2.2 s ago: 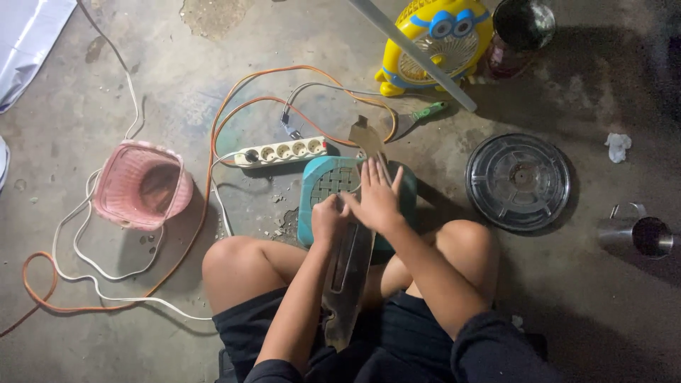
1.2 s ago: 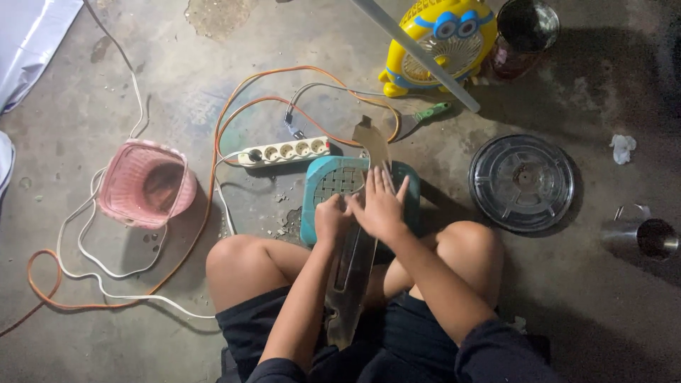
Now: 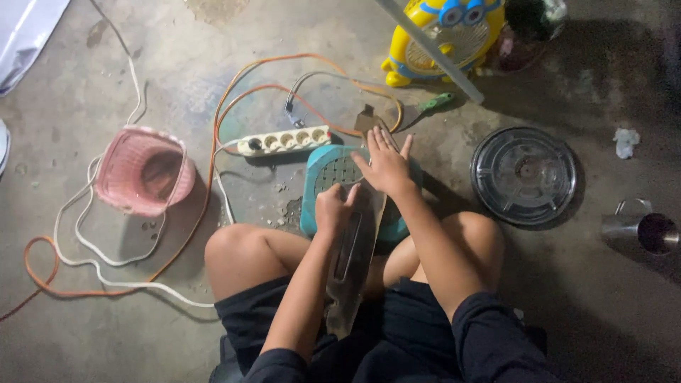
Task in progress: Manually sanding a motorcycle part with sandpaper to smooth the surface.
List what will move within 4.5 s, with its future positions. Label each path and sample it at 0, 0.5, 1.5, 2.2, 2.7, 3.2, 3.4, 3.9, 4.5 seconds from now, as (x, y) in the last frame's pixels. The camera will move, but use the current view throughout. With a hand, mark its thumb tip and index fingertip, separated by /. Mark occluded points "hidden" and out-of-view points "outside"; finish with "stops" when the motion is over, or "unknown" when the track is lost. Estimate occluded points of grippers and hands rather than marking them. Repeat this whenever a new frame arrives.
piece of sandpaper: (381, 134) (378, 138) (380, 168) (377, 131) (378, 134) (379, 147) (381, 153) (379, 139) (378, 139)
right hand: (351, 173)/(372, 151) (347, 165)/(367, 141) (344, 192)/(368, 166) (348, 154)/(366, 129) (348, 156)/(368, 134) (349, 168)/(370, 148) (349, 175)/(372, 154) (350, 160)/(370, 139) (349, 161)/(368, 140)

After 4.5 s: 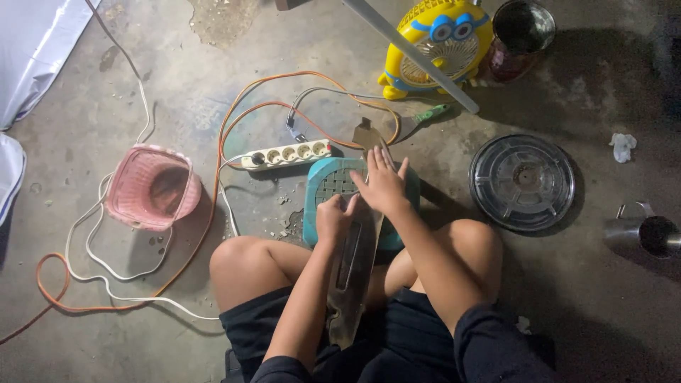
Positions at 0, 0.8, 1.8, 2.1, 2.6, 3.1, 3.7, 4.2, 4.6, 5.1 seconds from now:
piece of sandpaper: (380, 151) (380, 150) (376, 143) (380, 154) (379, 148) (382, 161) (382, 172) (384, 169) (382, 159) (382, 145)
right hand: (352, 173)/(371, 152) (352, 172)/(373, 150) (349, 168)/(369, 146) (352, 174)/(373, 153) (353, 167)/(372, 147) (351, 185)/(371, 163) (351, 195)/(374, 174) (354, 191)/(374, 169) (355, 183)/(374, 160) (354, 167)/(373, 144)

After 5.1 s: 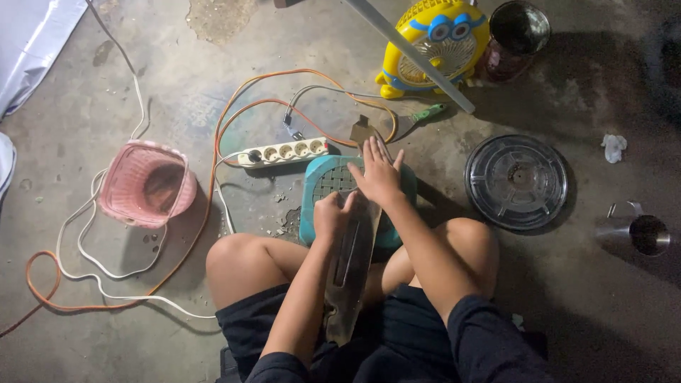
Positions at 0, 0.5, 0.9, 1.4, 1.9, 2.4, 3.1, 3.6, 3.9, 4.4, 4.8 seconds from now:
piece of sandpaper: (376, 143) (374, 146) (373, 141) (375, 149) (372, 147) (377, 168) (377, 160) (382, 164) (382, 164) (382, 164) (372, 131)
right hand: (348, 164)/(367, 142) (346, 167)/(367, 146) (344, 164)/(365, 141) (347, 172)/(367, 148) (355, 174)/(367, 151) (349, 194)/(368, 169) (385, 166)/(383, 162) (446, 192)/(467, 197) (446, 199)/(468, 201) (387, 188)/(392, 171) (346, 168)/(371, 138)

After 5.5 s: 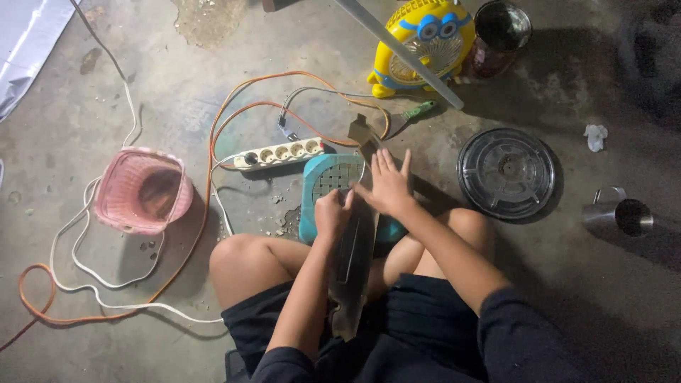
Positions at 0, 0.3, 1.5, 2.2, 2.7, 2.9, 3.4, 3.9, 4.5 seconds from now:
piece of sandpaper: (375, 151) (369, 142) (374, 159) (369, 134) (371, 138) (376, 164) stops
right hand: (352, 184)/(373, 156) (350, 177)/(370, 149) (351, 194)/(374, 166) (349, 169)/(370, 141) (352, 171)/(371, 144) (353, 197)/(375, 171) stops

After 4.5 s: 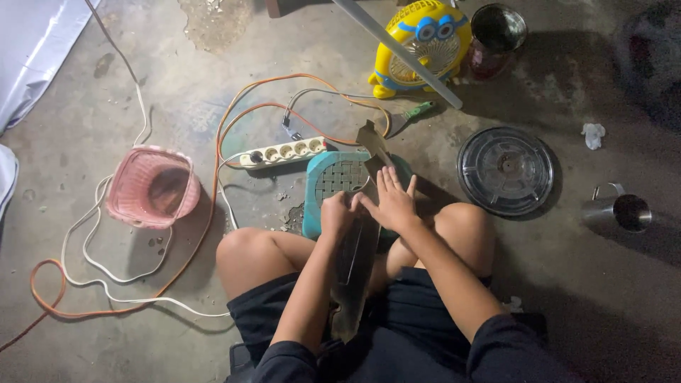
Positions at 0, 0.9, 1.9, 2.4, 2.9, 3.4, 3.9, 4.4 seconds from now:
piece of sandpaper: (379, 167) (373, 136) (380, 152) (379, 148) (374, 139) (371, 137) (372, 138) (382, 170)
right hand: (360, 197)/(380, 175) (351, 168)/(371, 143) (352, 187)/(375, 156) (353, 181)/(373, 151) (353, 176)/(369, 144) (350, 169)/(365, 140) (352, 171)/(366, 142) (357, 200)/(377, 177)

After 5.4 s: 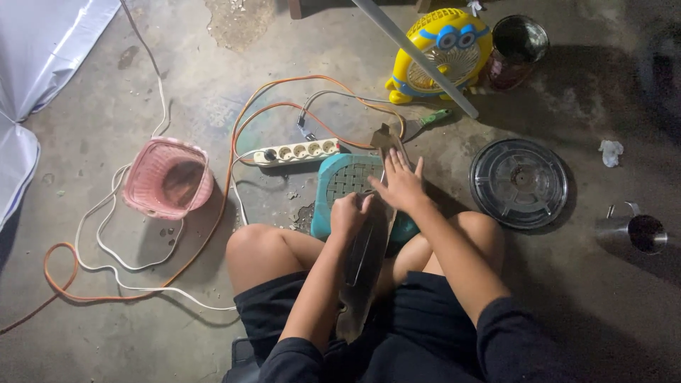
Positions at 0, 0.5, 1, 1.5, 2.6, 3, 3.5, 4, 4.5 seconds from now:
piece of sandpaper: (393, 152) (390, 145) (388, 144) (393, 169) (390, 150) (391, 181) (393, 170) (393, 160) (392, 153)
right hand: (370, 178)/(387, 156) (365, 170)/(385, 148) (366, 173)/(383, 147) (367, 198)/(388, 176) (361, 173)/(385, 156) (367, 199)/(383, 194) (362, 194)/(388, 171) (365, 180)/(387, 160) (366, 173)/(385, 156)

